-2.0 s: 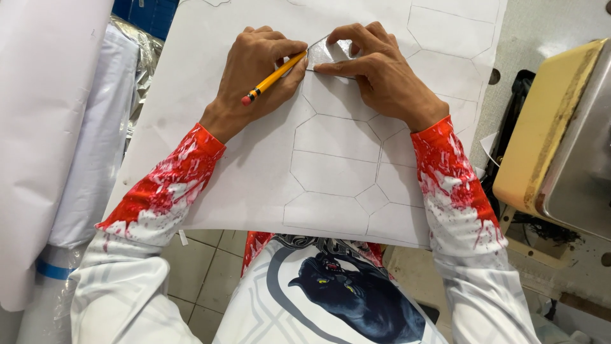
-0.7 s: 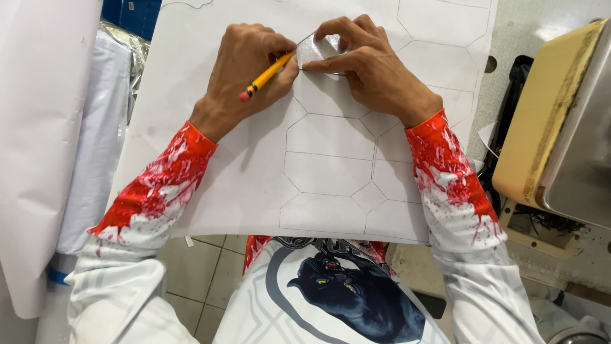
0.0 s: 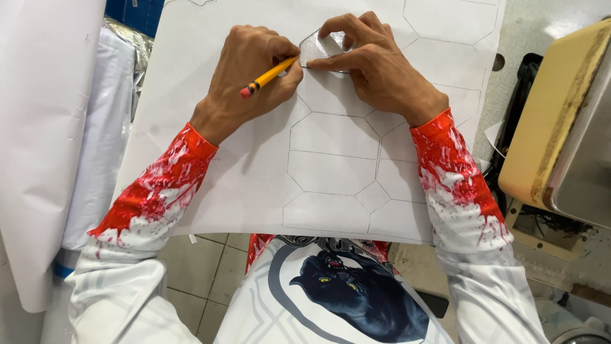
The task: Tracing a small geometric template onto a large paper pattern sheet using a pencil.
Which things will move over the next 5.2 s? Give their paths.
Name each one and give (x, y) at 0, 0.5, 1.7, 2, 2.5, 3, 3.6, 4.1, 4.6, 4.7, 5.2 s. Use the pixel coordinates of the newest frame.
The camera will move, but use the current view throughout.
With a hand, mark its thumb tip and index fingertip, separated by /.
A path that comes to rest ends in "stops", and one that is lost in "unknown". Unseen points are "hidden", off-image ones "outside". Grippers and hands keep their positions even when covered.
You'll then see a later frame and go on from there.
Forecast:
yellow pencil: (270, 75) (270, 92) (256, 71) (253, 65) (290, 151) (301, 3) (327, 36) (321, 46) (316, 48) (316, 52) (315, 59)
clear plastic half-octagon template: (324, 51) (324, 51) (359, 16) (366, 51) (381, 94) (368, 77) (363, 69) (367, 78) (373, 71) (366, 74) (355, 79)
large white paper pattern sheet: (309, 119) (309, 119) (311, 100) (314, 118) (305, 152) (325, 135) (324, 115) stops
right hand: (351, 62)/(306, 69) (352, 60)/(308, 68) (376, 18)/(399, 17) (377, 69)/(391, 25) (376, 113)/(410, 83) (367, 99)/(394, 64) (376, 84)/(375, 47) (377, 94)/(380, 58) (388, 85)/(401, 59) (382, 85)/(391, 63) (391, 74)/(384, 59)

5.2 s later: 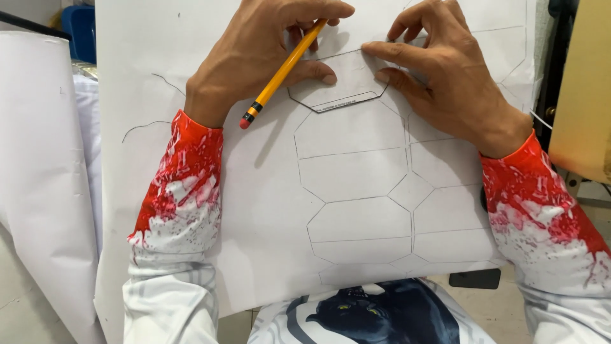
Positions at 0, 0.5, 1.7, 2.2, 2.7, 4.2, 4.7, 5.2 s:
left hand: (343, 76)/(347, 15) (329, 98)/(347, 23) (333, 97)/(320, 41) (329, 96)/(312, 44) (330, 97)/(312, 44) (332, 94)/(306, 60) (330, 94)/(302, 61) (329, 94)/(303, 54)
right hand: (379, 63)/(367, 49) (375, 72)/(373, 47) (383, 69)/(375, 47) (382, 71)/(376, 48) (373, 83)/(376, 46) stops

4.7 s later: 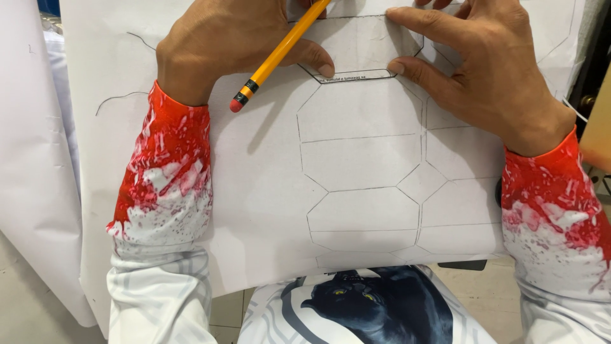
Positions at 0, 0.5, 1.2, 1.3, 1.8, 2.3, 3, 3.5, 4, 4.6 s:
yellow pencil: (283, 51) (282, 51) (291, 48) (293, 50) (358, 85) (388, 81) (389, 85) (403, 74) (413, 46) (517, 54)
clear plastic half-octagon template: (356, 48) (356, 48) (360, 43) (359, 44) (359, 64) (363, 56) (361, 64) stops
left hand: (335, 71)/(305, 29) (335, 71)/(307, 20) (340, 72)/(349, 1) (341, 77)/outside (328, 72)/(381, 6) (350, 77)/(366, 77) (406, 141)/(385, 86) (391, 134)/(392, 79) (413, 135)/(408, 71) (415, 140)/(407, 71)
right hand: (386, 62)/(398, 16) (388, 62)/(397, 14) (390, 49)/(382, 34) (388, 49)/(378, 44) (391, 73)/(379, 62) (394, 71)/(380, 59) (394, 73)/(379, 58) (400, 71)/(401, 49) (424, 60)/(417, 44) (531, 29)/outside

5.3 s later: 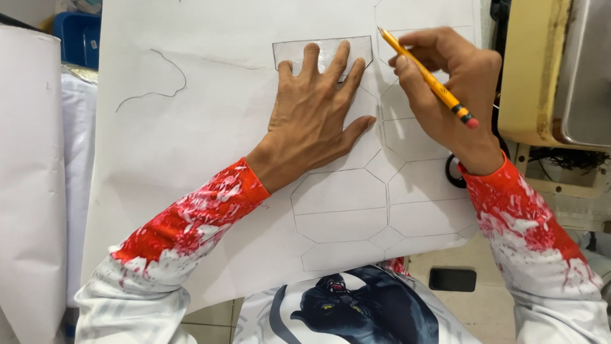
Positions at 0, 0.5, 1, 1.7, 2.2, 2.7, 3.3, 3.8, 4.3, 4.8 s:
yellow pencil: (428, 77) (410, 84) (411, 94) (413, 97) (411, 85) (416, 99) (411, 79) (419, 103) (457, 52) (441, 49)
left hand: (373, 119)/(357, 58) (374, 120)/(354, 58) (375, 120)/(354, 57) (375, 119)/(354, 55) (376, 121)/(355, 57) (377, 121)/(355, 57) (377, 121)/(356, 57) (373, 114)/(355, 59) (332, 89)/(352, 61) (333, 93)/(354, 57)
right hand: (399, 54)/(400, 38) (384, 66)/(385, 52) (386, 77)/(383, 65) (389, 81)/(384, 68) (387, 68)/(383, 55) (390, 81)/(387, 66) (384, 62)/(383, 49) (391, 86)/(387, 72) (400, 53)/(396, 59) (388, 53)/(384, 59)

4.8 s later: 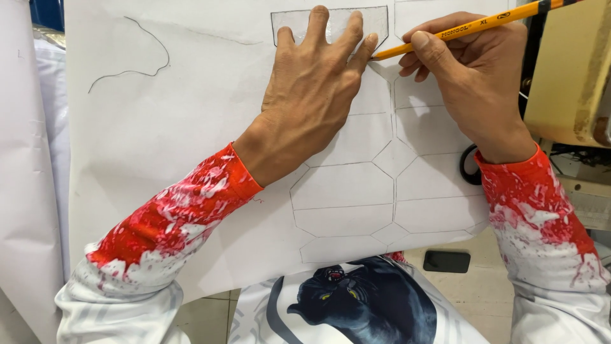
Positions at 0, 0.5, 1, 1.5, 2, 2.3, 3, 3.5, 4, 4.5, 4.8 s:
yellow pencil: (475, 27) (468, 14) (467, 11) outside outside outside outside outside outside (440, 13) (399, 26)
clear plastic half-octagon template: (330, 32) (329, 31) (330, 32) (327, 31) (315, 27) (317, 29) (324, 33) stops
left hand: (339, 75)/(367, 33) (339, 75)/(369, 30) (337, 76)/(369, 30) (341, 82)/(366, 31) (345, 86)/(349, 54) (345, 84)/(349, 61) (345, 82)/(351, 40) (341, 83)/(355, 40) (341, 81)/(352, 45) (342, 79)/(359, 40) (320, 57)/(346, 40)
right hand: (411, 30)/(404, 37) (428, 7)/(425, 21) outside/(431, 12) outside outside outside outside outside outside outside (374, 25)/(367, 15)

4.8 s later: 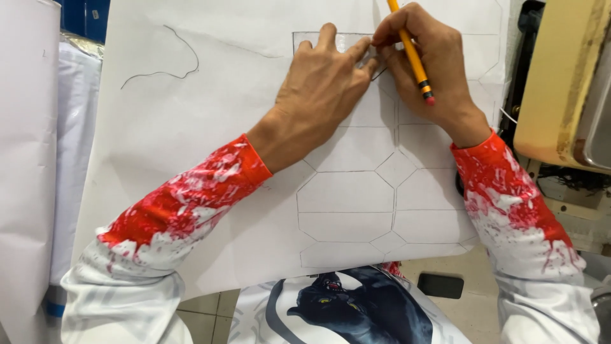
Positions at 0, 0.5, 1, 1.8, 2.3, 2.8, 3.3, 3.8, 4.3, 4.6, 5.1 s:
yellow pencil: (411, 50) (368, 71) (345, 73) (209, 35) (260, 82) (267, 89) (273, 98) (272, 110) (271, 85) (272, 89) (282, 110)
clear plastic half-octagon template: (344, 53) (348, 66) (354, 63) (334, 57) (329, 57) (330, 57) (331, 56) (331, 57) stops
left hand: (338, 73)/(361, 59) (322, 60)/(350, 33) (308, 47)/(329, 50) (265, 19)/(266, 49) (272, 58)/(278, 44) (278, 67)/(279, 58) (282, 77)/(280, 71) (280, 89)/(279, 84) (284, 70)/(281, 64) (284, 68)/(279, 69) (283, 111)/(268, 97)
right hand: (388, 48)/(383, 39) (366, 64)/(340, 68) (391, 73)/(362, 51) (347, 72)/(325, 76) (336, 71)/(321, 76) (341, 69)/(322, 75) (339, 68)/(324, 77) (337, 71)/(323, 77) (336, 72)/(324, 78) stops

